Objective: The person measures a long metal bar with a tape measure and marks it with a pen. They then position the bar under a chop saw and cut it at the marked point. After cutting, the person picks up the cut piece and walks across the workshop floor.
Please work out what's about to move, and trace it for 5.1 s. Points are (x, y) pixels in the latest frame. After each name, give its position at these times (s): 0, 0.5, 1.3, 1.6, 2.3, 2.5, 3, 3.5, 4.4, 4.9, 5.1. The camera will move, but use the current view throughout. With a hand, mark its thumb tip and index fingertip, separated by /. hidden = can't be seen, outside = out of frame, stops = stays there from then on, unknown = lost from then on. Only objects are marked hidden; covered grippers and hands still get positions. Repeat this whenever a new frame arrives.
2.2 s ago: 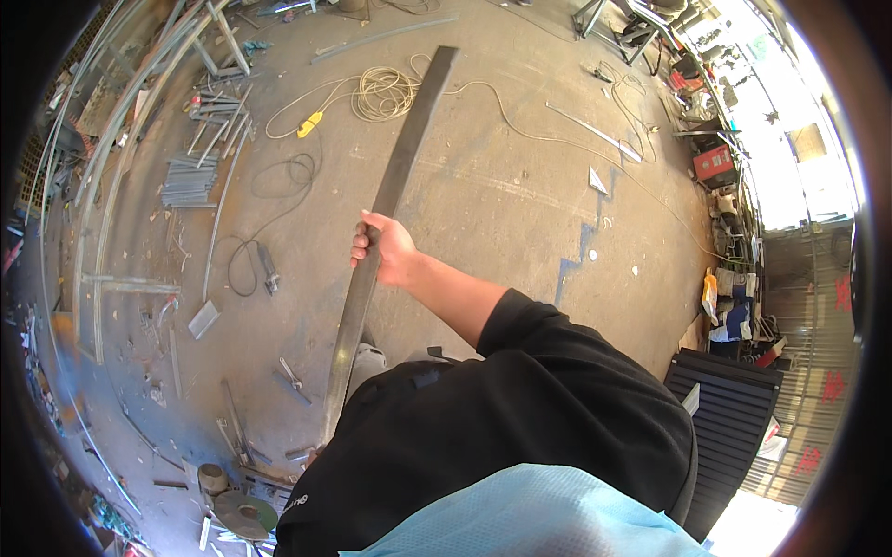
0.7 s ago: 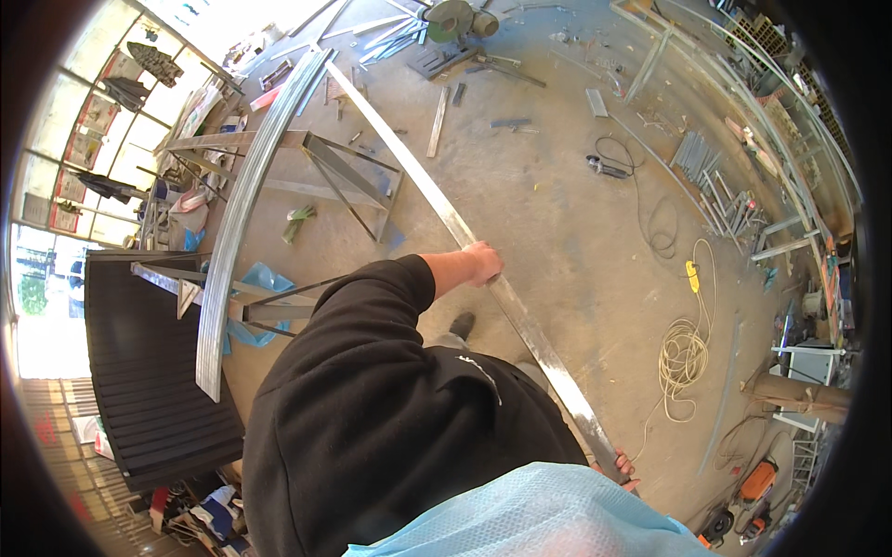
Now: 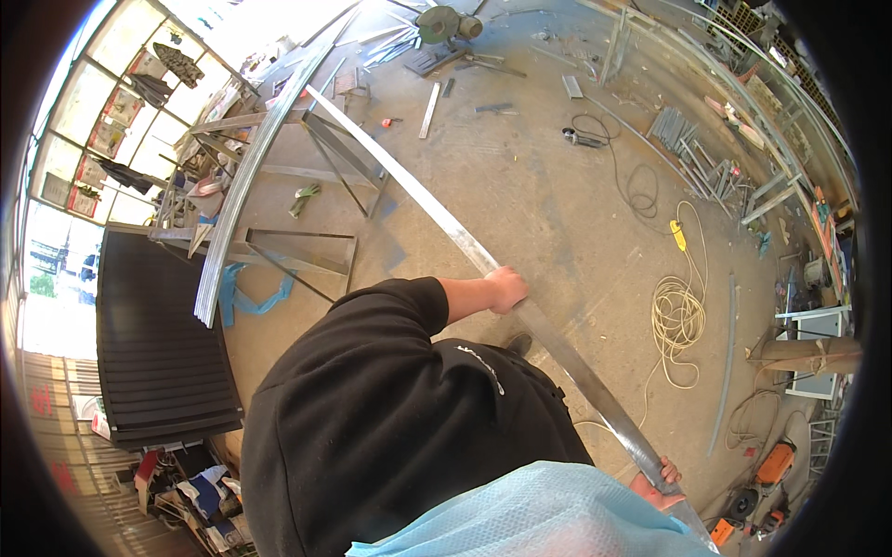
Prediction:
long metal bar: (513, 298) (520, 306) (627, 390) (625, 384) (522, 284) (522, 284) (558, 318) (593, 365) (582, 378) (544, 338) (530, 323)
left hand: (501, 304)/(509, 299) (505, 307)/(516, 298) (578, 352)/(578, 348) (590, 364)/(590, 345) (494, 283)/(510, 273) (495, 280)/(504, 277) (535, 314)/(534, 314) (589, 380)/(588, 376) (501, 269)/(489, 264) (525, 321)/(510, 316) (539, 333)/(520, 325)
right hand: (685, 494)/(672, 482) (685, 493)/(672, 486) (715, 518)/(714, 500) (685, 437)/(675, 417) (692, 471)/(682, 467) (692, 469)/(683, 461) (703, 495)/(696, 483) (684, 456)/(673, 452) (668, 468)/(661, 468) (658, 516)/(651, 519) (657, 527)/(653, 527)

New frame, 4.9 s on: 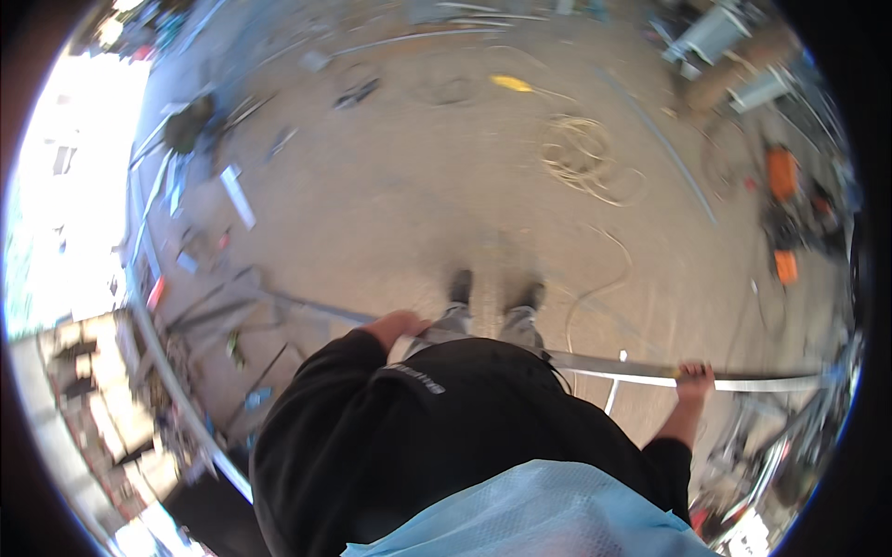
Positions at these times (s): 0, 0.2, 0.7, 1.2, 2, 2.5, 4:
long metal bar: (457, 332) (435, 331) (421, 330) (438, 335) (420, 356) (471, 437) (418, 442)
left hand: (432, 329)/(420, 330) (452, 327)/(435, 329) (482, 338)/(463, 338) (486, 340)/(465, 341) (467, 372)/(447, 363) (435, 396)/(421, 385) (423, 440)/(412, 424)
right hand: (708, 361)/(702, 371) (716, 366)/(711, 373) (722, 382)/(717, 387) (712, 403)/(706, 408) (661, 487)/(653, 492) (594, 529)/(593, 525) outside

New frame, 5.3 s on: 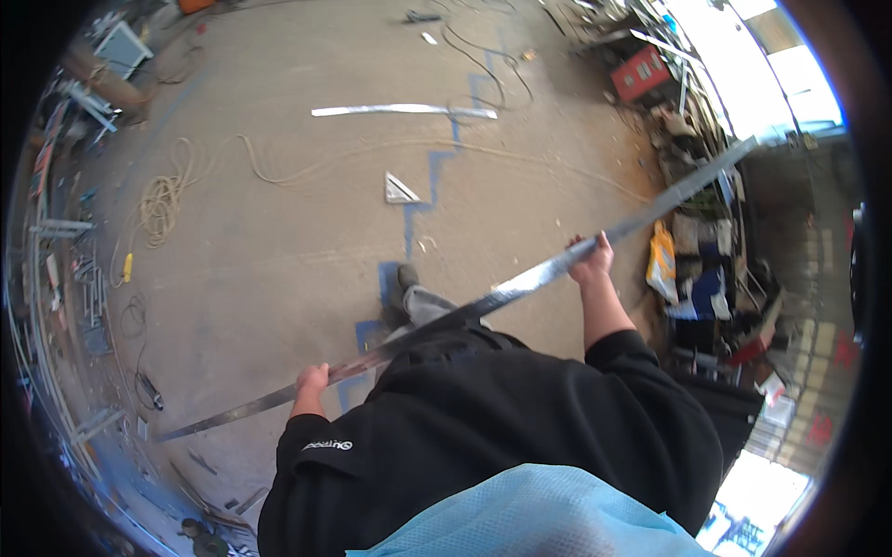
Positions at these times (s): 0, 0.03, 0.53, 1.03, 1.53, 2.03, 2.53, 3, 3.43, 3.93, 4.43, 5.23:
long metal bar: (453, 319) (450, 322) (460, 331) (469, 303) (437, 312) (436, 311) (482, 314) (460, 322) (442, 296) (436, 276) stops
left hand: (324, 364)/(319, 374) (323, 367)/(318, 376) (325, 374)/(316, 381) (429, 403)/(418, 400) (462, 383)/(451, 383) (488, 381)/(478, 380) (462, 411)/(455, 406) (496, 426)/(487, 426) (501, 420)/(493, 422) (452, 368)/(473, 367) (539, 350)/(553, 352) (700, 298)/(693, 312)
right hand: (602, 232)/(584, 235) (600, 236)/(582, 239) (579, 250)/(564, 263) (525, 251)/(514, 261) (527, 250)/(513, 257) (525, 249)/(512, 258) (528, 274)/(519, 281) (522, 277)/(513, 283) (512, 248)/(499, 262) (556, 277)/(558, 286) (581, 291)/(574, 296) (615, 313)/(609, 319)

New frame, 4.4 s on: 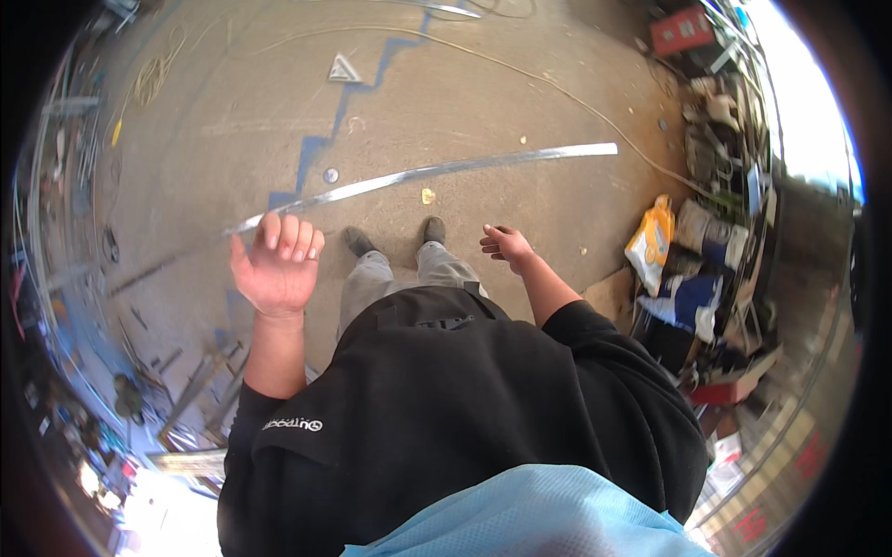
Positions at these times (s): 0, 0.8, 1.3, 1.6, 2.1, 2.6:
left hand: (229, 234)/(268, 248) (370, 197)/(438, 250) (301, 235)/(290, 220) (287, 260)/(278, 250) (381, 131)/(373, 131) (366, 197)/(351, 194)
right hand: (488, 227)/(487, 233) (541, 274)/(534, 279) (532, 279)/(526, 283) (510, 314)/(503, 320) (527, 285)/(520, 290) (548, 311)/(536, 318)

